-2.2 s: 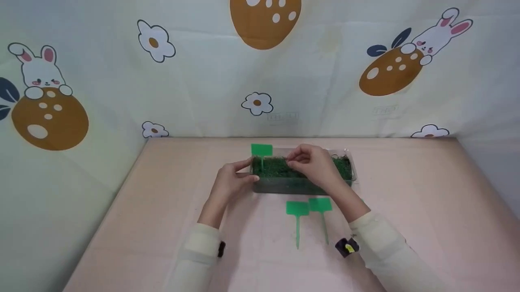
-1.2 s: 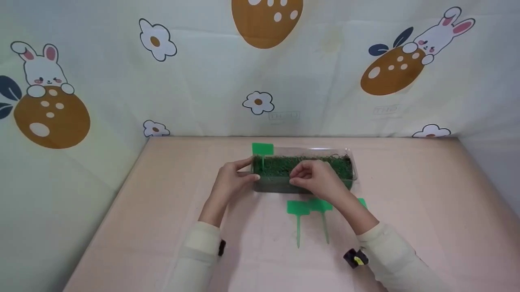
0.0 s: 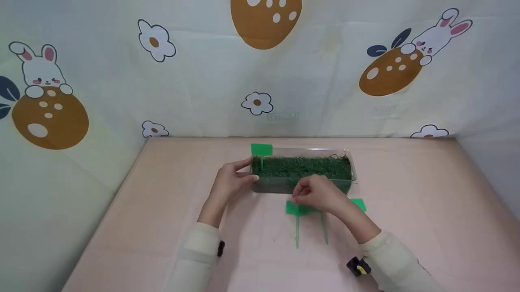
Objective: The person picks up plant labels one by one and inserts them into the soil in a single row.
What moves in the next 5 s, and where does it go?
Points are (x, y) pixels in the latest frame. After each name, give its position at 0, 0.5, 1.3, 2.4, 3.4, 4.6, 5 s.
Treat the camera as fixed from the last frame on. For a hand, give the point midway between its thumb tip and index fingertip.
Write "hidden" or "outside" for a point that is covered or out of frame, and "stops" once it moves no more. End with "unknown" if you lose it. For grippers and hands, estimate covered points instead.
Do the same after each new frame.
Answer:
green T-shaped plant label: (297, 211) (297, 211) (297, 211) (294, 211) (284, 209) (284, 203) (284, 200)
right hand: (289, 202) (289, 208) (290, 214) (294, 228) (292, 224) (291, 218) (291, 215)

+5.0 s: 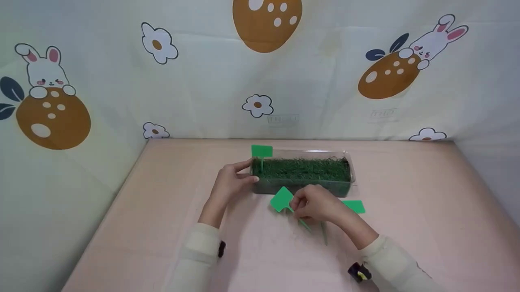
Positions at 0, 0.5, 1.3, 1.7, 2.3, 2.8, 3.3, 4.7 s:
green T-shaped plant label: (284, 201) (283, 198) (281, 190) (281, 185) (281, 178) (279, 173) (277, 169) (278, 156)
right hand: (291, 216) (290, 213) (287, 205) (287, 202) (286, 195) (284, 190) (282, 186) (280, 172)

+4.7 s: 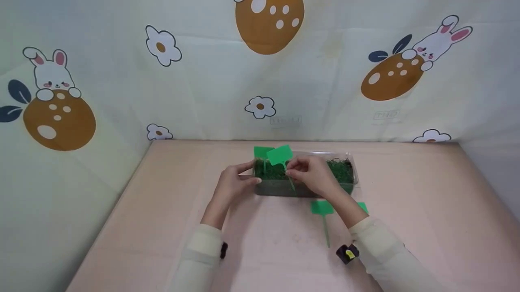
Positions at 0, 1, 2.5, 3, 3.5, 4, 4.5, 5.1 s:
green T-shaped plant label: (280, 157) (282, 144) (287, 149) (288, 152) (288, 153) stops
right hand: (282, 174) (281, 162) (282, 161) (283, 164) (284, 166) stops

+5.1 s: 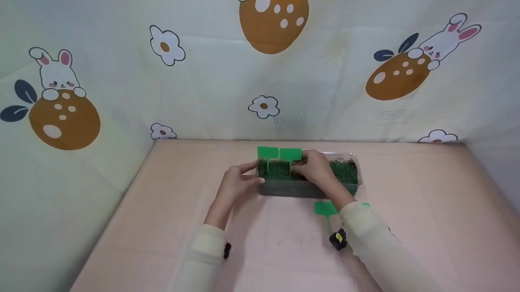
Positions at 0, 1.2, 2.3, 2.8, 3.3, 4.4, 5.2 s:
right hand: (288, 168) (297, 165) (305, 163) (309, 164) (310, 168) (322, 206) (325, 220)

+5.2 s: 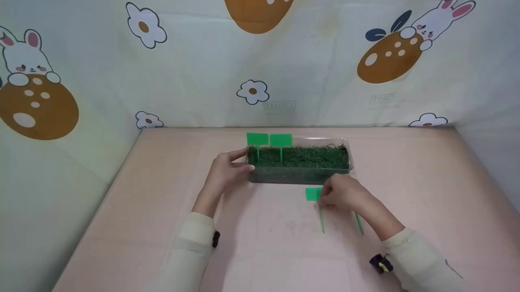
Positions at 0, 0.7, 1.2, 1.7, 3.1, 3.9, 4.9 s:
green T-shaped plant label: (315, 197) (315, 197) (312, 197) (308, 199) (307, 196) (305, 191) (303, 185)

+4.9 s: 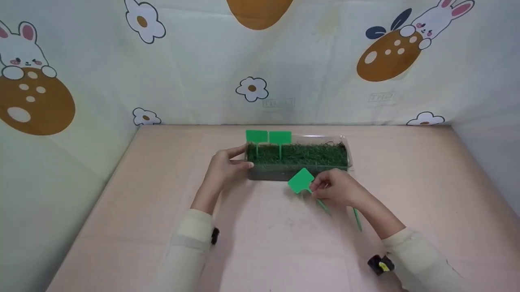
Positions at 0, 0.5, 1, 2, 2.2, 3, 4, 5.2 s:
green T-shaped plant label: (302, 182) (301, 176) (299, 167) (299, 156) (299, 153) (301, 141) (302, 129) (304, 133)
right hand: (309, 195) (307, 189) (305, 183) (303, 172) (303, 170) (301, 157) (297, 143) (296, 143)

